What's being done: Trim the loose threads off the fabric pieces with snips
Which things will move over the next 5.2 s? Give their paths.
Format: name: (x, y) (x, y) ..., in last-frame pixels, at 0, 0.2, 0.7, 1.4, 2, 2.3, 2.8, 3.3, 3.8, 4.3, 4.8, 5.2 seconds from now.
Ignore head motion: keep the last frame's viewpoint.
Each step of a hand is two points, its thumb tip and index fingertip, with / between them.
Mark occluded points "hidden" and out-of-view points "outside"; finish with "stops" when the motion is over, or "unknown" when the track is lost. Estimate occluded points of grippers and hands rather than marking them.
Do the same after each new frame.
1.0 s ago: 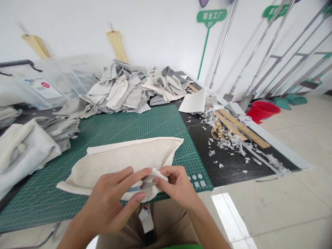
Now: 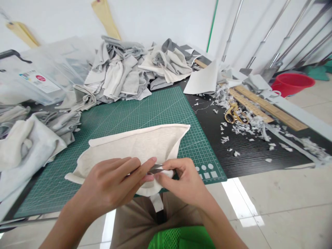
blue-handled thread snips: (153, 169) (151, 170) (151, 170) (169, 120) (169, 137) (139, 177) (147, 172) (144, 171) (146, 169) (143, 154) (219, 123) (140, 177)
cream fabric piece with rolled edges: (135, 148) (134, 149) (134, 148) (139, 169) (135, 176) (128, 152) (126, 152) (127, 150) (127, 150) (138, 154) (118, 157) (132, 148)
left hand: (144, 175)/(155, 162) (144, 176)/(153, 163) (143, 176)/(152, 163) (180, 121)/(181, 119) (178, 143)/(183, 123) (136, 182)/(145, 166) (144, 179)/(150, 163) (143, 177)/(149, 163) (142, 175)/(149, 163) (138, 159)/(147, 148) (219, 125)/(210, 123) (139, 181)/(149, 162)
right hand: (157, 174)/(160, 182) (157, 175)/(156, 181) (156, 175)/(161, 185) (155, 174)/(156, 181) (155, 174)/(160, 181) (154, 174)/(152, 178) (154, 174)/(158, 182) (154, 174)/(156, 180) (153, 174)/(156, 180) (153, 175)/(154, 180) (153, 175)/(156, 180) (155, 175)/(154, 179)

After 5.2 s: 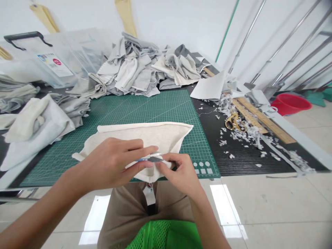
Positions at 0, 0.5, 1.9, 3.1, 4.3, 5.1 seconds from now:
blue-handled thread snips: (148, 160) (152, 159) (212, 126) (150, 159) (215, 120) (150, 159)
cream fabric piece with rolled edges: (141, 136) (136, 138) (127, 142) (132, 140) (122, 142) (131, 141)
left hand: (147, 163)/(158, 149) (149, 164)/(156, 153) (211, 126)/(203, 126) (146, 164)/(152, 154) (215, 121)/(209, 118) (147, 164)/(154, 154)

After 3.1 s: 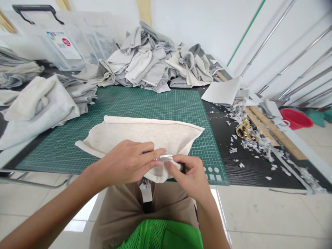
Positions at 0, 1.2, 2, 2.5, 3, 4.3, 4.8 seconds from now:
blue-handled thread snips: (161, 158) (234, 125) (162, 158) (163, 156) (205, 139) hidden (51, 130)
cream fabric piece with rolled edges: (143, 136) (132, 135) (142, 136) (143, 136) (129, 138) (158, 141) (154, 141)
left hand: (157, 163)/(164, 152) (235, 127)/(226, 123) (159, 163)/(165, 153) (158, 161)/(164, 155) (204, 142)/(200, 139) unknown
right hand: (167, 163)/(166, 169) (168, 164)/(166, 169) (168, 163)/(166, 168) (167, 163)/(166, 169) (168, 163)/(171, 172) (186, 173)/(180, 163) unknown

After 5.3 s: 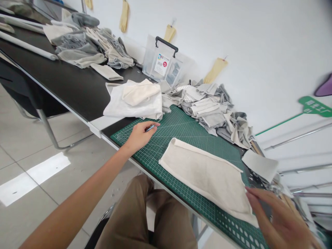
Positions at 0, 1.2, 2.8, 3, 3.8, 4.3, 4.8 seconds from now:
left hand: (156, 128)/(159, 125) (157, 129)/(159, 127) (163, 131)/(161, 128) (163, 131)/(161, 129) (158, 132)/(160, 131) stops
right hand: (246, 200)/(244, 192) (309, 232)/(304, 228) (303, 236)/(293, 224) (298, 224)/(299, 218) (201, 165)/(200, 164) unknown

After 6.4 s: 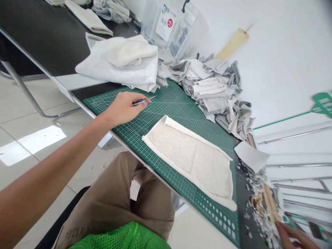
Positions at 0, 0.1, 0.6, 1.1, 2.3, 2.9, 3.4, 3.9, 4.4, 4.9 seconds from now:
blue-handled thread snips: (142, 102) (142, 102) (142, 101) (142, 102) (145, 102) (144, 102) (144, 102) (144, 103) (146, 106) (204, 122)
cream fabric piece with rolled edges: (192, 158) (192, 158) (192, 158) (192, 158) (201, 151) (207, 141) (246, 26) (151, 65) stops
left hand: (147, 104)/(152, 103) (148, 104)/(152, 103) (149, 104)/(152, 103) (148, 104)/(152, 103) (145, 104)/(151, 103) (143, 103)/(151, 103) (142, 103)/(151, 103) (143, 104)/(152, 104) (153, 107)/(155, 106) (214, 127)/(211, 128)

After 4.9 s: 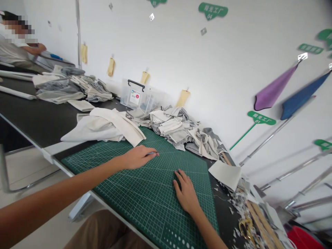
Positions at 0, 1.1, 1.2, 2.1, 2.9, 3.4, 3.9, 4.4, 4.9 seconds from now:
blue-handled thread snips: (152, 154) (167, 147) (166, 148) (167, 149) (163, 144) (142, 154) (142, 157) (144, 157) (145, 158)
folded grey fabric piece: hidden hidden hidden (167, 114) (197, 100) (187, 176) (169, 204) (173, 198) (173, 198)
left hand: (157, 155)/(160, 157) (167, 145)/(170, 150) (167, 145)/(170, 150) (168, 146)/(170, 152) (166, 142)/(168, 147) (147, 155)/(149, 157) (148, 159)/(149, 158) (150, 160)/(149, 159) (152, 160)/(151, 159)
right hand: (176, 181)/(175, 172) (172, 116)/(168, 110) (171, 116)/(168, 113) (169, 115)/(167, 114) (203, 89)/(205, 88) (213, 165)/(207, 160) (182, 230)/(179, 201) (181, 177)/(182, 166) (178, 155)/(177, 149)

